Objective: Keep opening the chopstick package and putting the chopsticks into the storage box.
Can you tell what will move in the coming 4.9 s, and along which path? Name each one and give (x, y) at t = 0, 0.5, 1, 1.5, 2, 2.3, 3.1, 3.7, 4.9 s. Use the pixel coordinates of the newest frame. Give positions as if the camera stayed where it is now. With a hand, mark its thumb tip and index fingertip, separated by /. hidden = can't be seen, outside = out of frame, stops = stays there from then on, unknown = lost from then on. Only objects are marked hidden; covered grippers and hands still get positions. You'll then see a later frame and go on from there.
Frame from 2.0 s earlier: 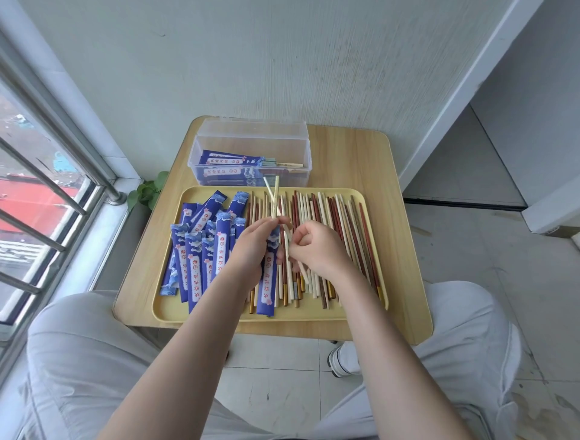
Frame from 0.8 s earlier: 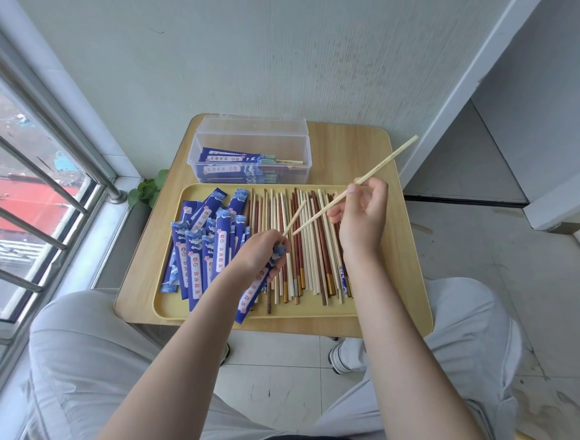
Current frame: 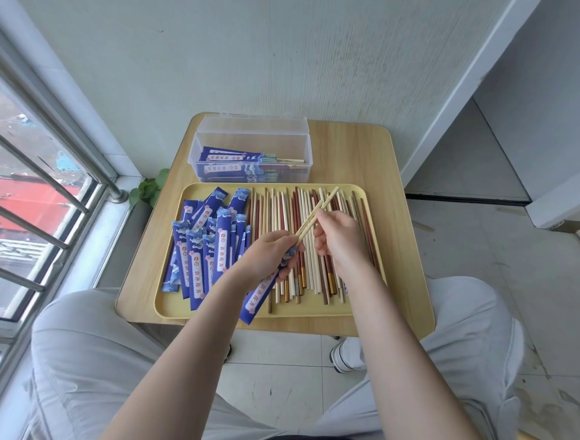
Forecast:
blue paper chopstick sleeve: (265, 287) (256, 269) (245, 200) (237, 145) (239, 151) (234, 152) stops
pale wooden chopstick: (291, 245) (283, 228) (281, 153) (259, 142) (262, 148) (264, 146) hidden hidden hidden
pale wooden chopstick: (306, 227) (286, 228) (283, 155) (261, 143) (264, 150) (265, 147) hidden hidden hidden
blue paper chopstick sleeve: hidden hidden hidden (223, 248) (223, 248) (223, 248) (233, 219) (274, 208) (243, 259)
left hand: (294, 238)/(300, 253) (283, 222)/(291, 237) (279, 138)/(271, 156) (247, 145)/(245, 144) (240, 151)/(234, 159) (230, 146)/(229, 159) (223, 198)/(217, 201) (254, 212)/(249, 215) (250, 228)/(257, 235)
right hand: (318, 212)/(314, 223) (293, 215)/(295, 225) (292, 145)/(288, 151) (281, 138)/(281, 142) (297, 144)/(287, 148) (265, 170)/(264, 175) (245, 216)/(247, 225) (296, 202)/(298, 194) (274, 252)/(273, 240)

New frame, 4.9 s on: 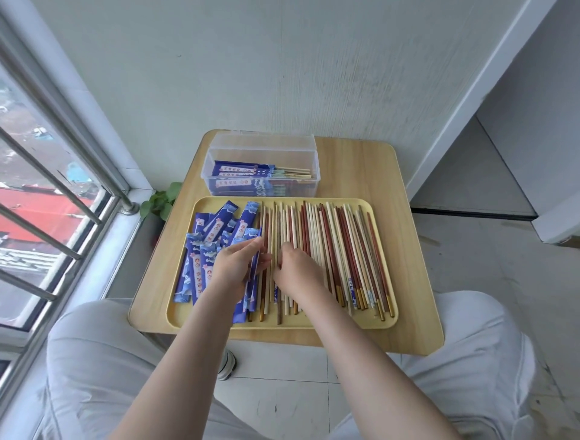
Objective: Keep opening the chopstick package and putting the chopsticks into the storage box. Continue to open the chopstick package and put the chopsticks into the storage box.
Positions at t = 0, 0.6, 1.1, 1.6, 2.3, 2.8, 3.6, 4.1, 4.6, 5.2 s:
blue paper chopstick sleeve: (253, 270) (252, 269) (255, 268) (255, 271) (257, 265) (266, 231) (281, 237) (267, 252) (275, 260) (292, 298)
chopstick with blue patterned end: (277, 254) (277, 254) (277, 254) (280, 246) (283, 235) (306, 232) (330, 231) (360, 211) (351, 222) (314, 248)
left hand: (261, 240)/(267, 248) (254, 244)/(262, 250) (255, 242)/(263, 247) (253, 245)/(261, 249) (252, 241)/(266, 242) (254, 226)/(255, 219) (299, 226)/(294, 239) (277, 255)/(264, 262) (289, 262)/(278, 268) (318, 249)/(315, 269)
right hand: (282, 264)/(282, 252) (275, 267)/(276, 263) (281, 263)/(282, 265) (272, 273)/(272, 265) (285, 254)/(281, 242) (300, 234)/(298, 244) (329, 213)/(315, 229) (395, 197)/(373, 204) (376, 205)/(358, 216) (324, 225)/(320, 231)

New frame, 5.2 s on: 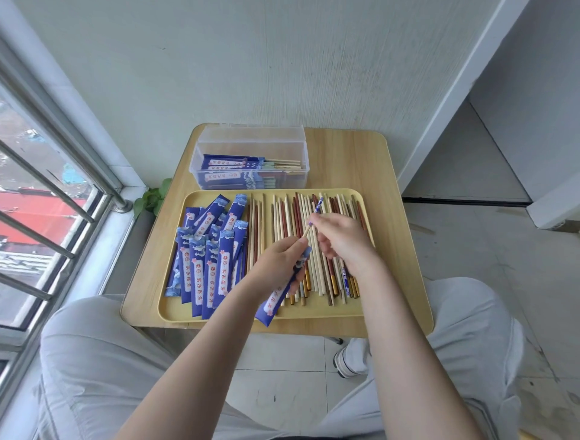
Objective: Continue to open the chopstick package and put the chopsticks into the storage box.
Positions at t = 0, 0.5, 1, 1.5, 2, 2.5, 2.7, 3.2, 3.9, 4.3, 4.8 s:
blue paper chopstick sleeve: (282, 289) (279, 287) (276, 283) (267, 289) (268, 292) (265, 276) (265, 268) (262, 241) (247, 147) (232, 160) (231, 162)
chopstick with blue patterned end: (303, 239) (280, 247) (275, 245) (277, 248) (291, 252) (289, 236) (287, 227) (282, 208) (274, 148) (258, 164) (259, 161)
chopstick with blue patterned end: hidden (335, 250) (329, 228) (335, 190) (340, 202) (300, 219) (296, 210) (283, 206) (274, 149) (259, 165) (259, 162)
left hand: (306, 239)/(304, 259) (284, 244)/(292, 249) (283, 240)/(292, 243) (278, 244)/(295, 257) (289, 249)/(302, 268) (287, 231)/(299, 248) (284, 223)/(297, 239) (279, 201)/(291, 216) (253, 163)/(241, 137) (257, 170)/(246, 158) (230, 197)/(229, 208)
right hand: (312, 215)/(309, 221) (340, 254)/(342, 260) (331, 233)/(324, 222) (347, 175)/(327, 192) (348, 187)/(336, 203) (320, 191)/(312, 212) (311, 199)/(302, 210) (311, 166)/(303, 160) (316, 151)/(317, 147) (301, 155)/(295, 164) (255, 210)/(259, 215)

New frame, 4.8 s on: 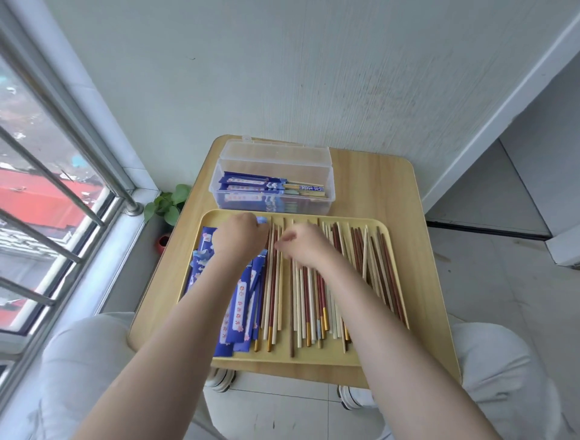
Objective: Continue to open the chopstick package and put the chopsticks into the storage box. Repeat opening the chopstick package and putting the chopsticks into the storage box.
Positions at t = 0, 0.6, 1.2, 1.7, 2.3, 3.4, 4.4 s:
blue paper chopstick sleeve: (254, 292) (260, 276) (289, 251) (309, 287) (281, 299) (281, 304) (288, 308)
red-brown chopstick with gold end: hidden hidden hidden (347, 295) (346, 290) (362, 243) (366, 262)
left hand: (251, 224)/(250, 235) (247, 257)/(253, 256) (292, 248)/(305, 260) (310, 280)/(324, 293) (301, 281)/(297, 294) (303, 286)/(304, 276) (314, 304)/(314, 305)
right hand: (277, 240)/(280, 245) (267, 252)/(269, 257) (303, 237)/(303, 245) (334, 247)/(321, 255) (344, 280)/(346, 289) (360, 245)/(357, 233) (386, 241)/(370, 249)

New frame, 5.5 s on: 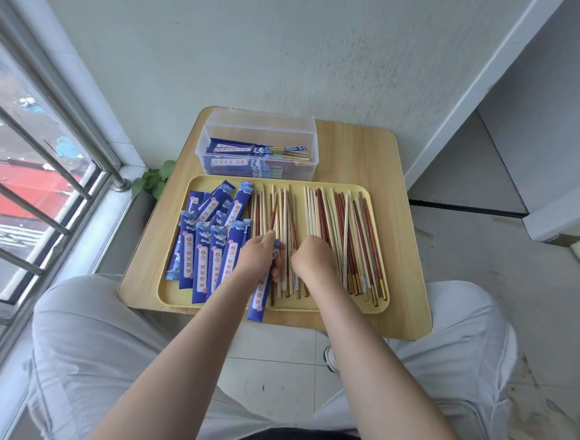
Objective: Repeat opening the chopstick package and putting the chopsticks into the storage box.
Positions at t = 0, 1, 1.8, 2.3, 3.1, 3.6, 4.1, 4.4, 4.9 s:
blue paper chopstick sleeve: (263, 283) (265, 279) (262, 219) (249, 182) (243, 143) (242, 146) stops
red-brown chopstick with gold end: (271, 236) (282, 233) (287, 185) (280, 169) (270, 148) stops
red-brown chopstick with gold end: (300, 249) (342, 194) (291, 186) (282, 171) (271, 150) stops
blue paper chopstick sleeve: hidden hidden hidden (229, 261) (229, 261) (229, 261) (229, 261) (235, 259) (261, 225)
left hand: (271, 230)/(284, 250) (282, 231)/(294, 251) (285, 184)/(289, 205) (279, 163)/(277, 162) (258, 146)/(256, 140) (261, 150)/(253, 153) (244, 216)/(232, 214) (244, 228)/(238, 222) (239, 200)/(232, 189)
right hand: (303, 252)/(303, 254) (356, 179)/(342, 192) (291, 178)/(291, 191) (323, 148)/(312, 155) (308, 141)/(298, 144) (311, 154)/(309, 165) (256, 220)/(258, 227) (277, 221)/(272, 227) (270, 218)/(264, 229)

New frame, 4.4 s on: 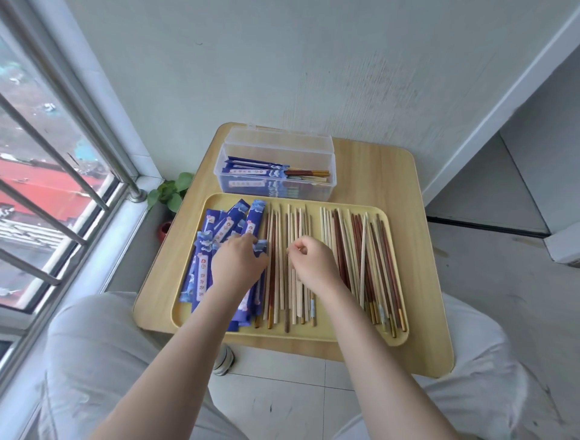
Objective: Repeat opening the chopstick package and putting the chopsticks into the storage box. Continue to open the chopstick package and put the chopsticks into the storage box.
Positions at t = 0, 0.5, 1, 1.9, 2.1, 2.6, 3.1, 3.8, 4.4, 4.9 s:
blue paper chopstick sleeve: (249, 281) (277, 249) (280, 244) (281, 282) (281, 283) (285, 283) (272, 265) (284, 277) (293, 288) (287, 306)
tan chopstick with pale blue band: (311, 272) (311, 272) (311, 272) (311, 272) (321, 269) (321, 266) (324, 245) (376, 233) (323, 253) (304, 259)
left hand: (259, 250)/(253, 243) (256, 223)/(249, 210) (285, 224)/(284, 231) (292, 259)/(292, 264) (293, 259)/(293, 263) (300, 260)/(299, 265) (295, 245)/(292, 254) (315, 271)/(314, 263) (333, 270)/(319, 276) (313, 263)/(310, 277)
right hand: (293, 245)/(288, 251) (287, 244)/(281, 254) (277, 256)/(287, 277) (312, 272)/(318, 276) (328, 271)/(328, 270) (328, 274)/(323, 277) (327, 250)/(317, 237) (394, 222)/(378, 228) (317, 253)/(317, 252) (375, 273)/(376, 270)

